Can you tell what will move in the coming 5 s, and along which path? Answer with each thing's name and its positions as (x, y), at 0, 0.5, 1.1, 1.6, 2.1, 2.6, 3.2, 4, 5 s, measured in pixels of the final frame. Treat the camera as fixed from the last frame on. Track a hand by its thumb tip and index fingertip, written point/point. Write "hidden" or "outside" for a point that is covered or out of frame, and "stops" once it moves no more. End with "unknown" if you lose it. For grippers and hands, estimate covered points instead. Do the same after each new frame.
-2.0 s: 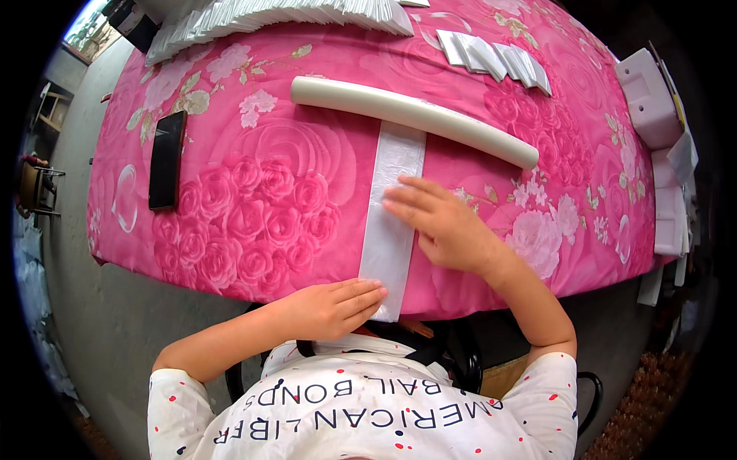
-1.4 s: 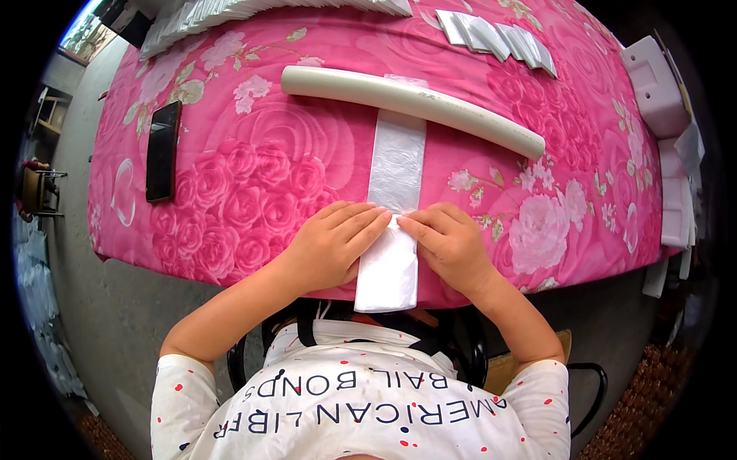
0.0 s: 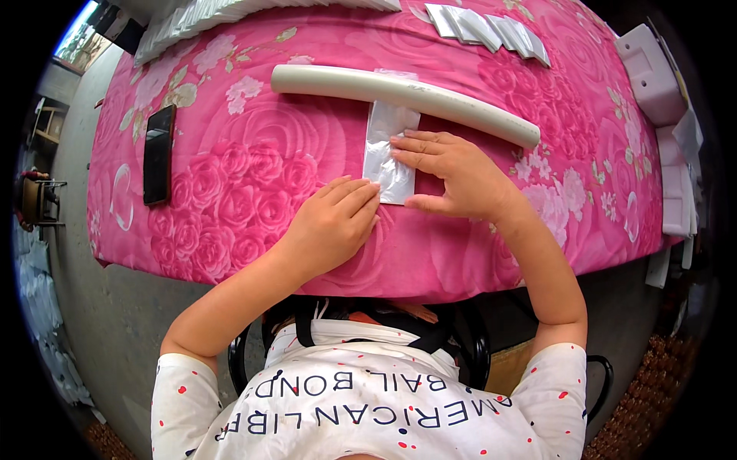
white plastic bag: (390, 153) (393, 185) (390, 209) (387, 181) (398, 180) (379, 182) (318, 263) (473, 131) hidden
bunch of folded white plastic bags: (488, 31) (488, 31) (488, 31) (488, 31) (488, 31) (488, 31) (488, 31) (488, 31) (470, 31)
left hand: (372, 220)/(378, 194) (373, 252)/(377, 244) (362, 246)/(378, 221) (364, 195)/(354, 142) (423, 236)/(390, 151) (381, 240)/(338, 154) (291, 301)/(297, 295) (440, 124)/(442, 95) (484, 20)/(470, 23)
right hand: (419, 193)/(396, 154) (413, 212)/(401, 202) (417, 233)/(409, 221) (405, 184)/(414, 204) (403, 197)/(417, 206) (380, 197)/(390, 139) (271, 303)/(257, 254) (492, 138)/(492, 126) (483, 33)/(496, 29)

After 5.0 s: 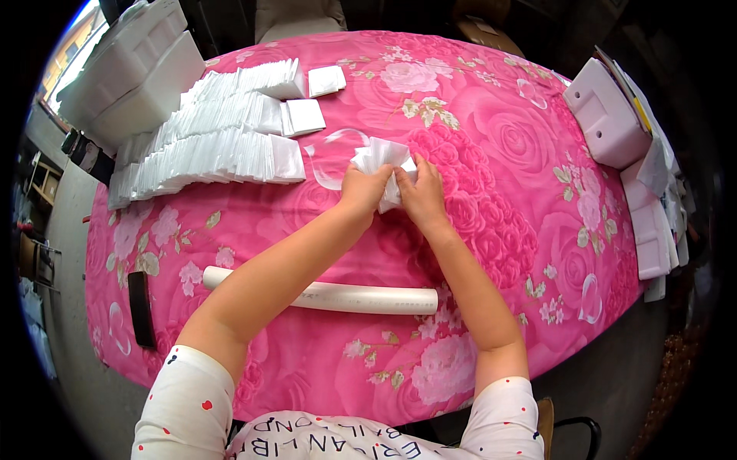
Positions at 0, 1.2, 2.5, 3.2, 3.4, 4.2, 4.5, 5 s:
bunch of folded white plastic bags: (385, 168) (334, 358) (313, 367) (311, 368) (311, 368) (298, 399) (296, 377) (289, 272)
left hand: (390, 163)/(380, 163) (332, 370)/(316, 348) (307, 383)/(281, 346) (303, 376)/(290, 360) (302, 376)/(290, 360) (285, 409)/(288, 395) (281, 388)/(286, 376) (275, 276)/(283, 267)
right hand: (395, 170)/(412, 155) (326, 367)/(332, 329) (319, 382)/(314, 335) (327, 375)/(322, 362) (329, 371)/(322, 361) (306, 407)/(295, 392) (307, 383)/(298, 367) (348, 93)/(359, 100)

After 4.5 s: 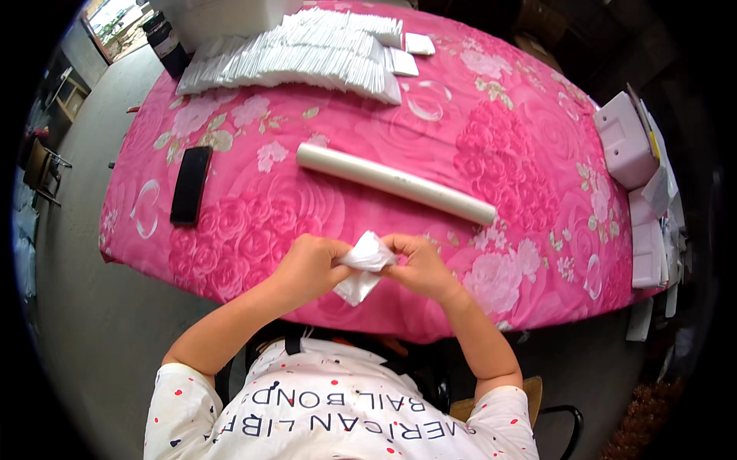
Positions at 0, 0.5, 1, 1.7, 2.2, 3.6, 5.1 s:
white plastic pipe: (397, 182) (397, 182) (397, 182) (397, 182) (397, 182) (397, 182) (404, 227)
bunch of folded white plastic bags: (364, 263) (393, 167) (367, 159) (377, 93) (425, 46) (406, 52) (415, 43)
small stack of folded white plastic bags: (419, 45) (419, 45) (422, 58) (402, 40) hidden hidden hidden
black smartphone: (190, 185) (190, 185) (190, 185) (190, 185) hidden hidden (203, 214)
left hand: (351, 268)/(358, 257) (382, 156)/(385, 155) (357, 145)/(361, 149) (369, 80)/(369, 84) (420, 34)/(412, 34) (411, 27)/(398, 31) (222, 232)/(179, 203)
right hand: (375, 269)/(370, 251) (443, 58)/(447, 66) (423, 64)/(441, 74) (396, 48)/(402, 46) (441, 45)/(421, 49) (389, 65)/(420, 39) (426, 233)/(420, 198)

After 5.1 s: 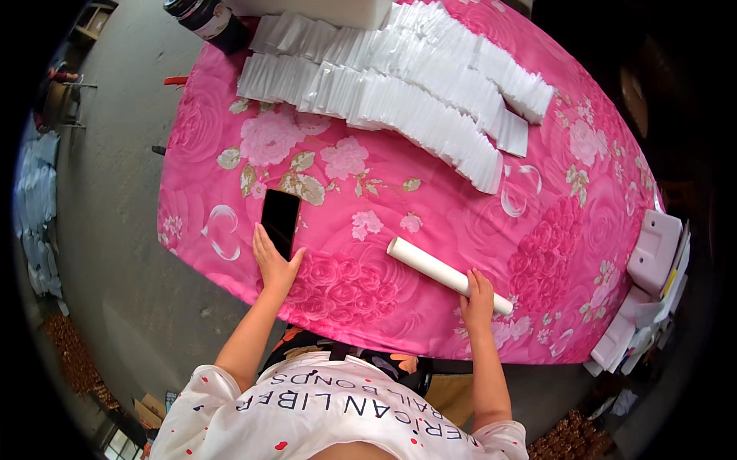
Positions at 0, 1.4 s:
white plastic pipe: (451, 277) (451, 222)
black smartphone: (279, 224) (310, 222)
left hand: (302, 252)/(257, 225) (275, 257)/(238, 226)
right hand: (464, 294)/(472, 271) (428, 321)/(462, 311)

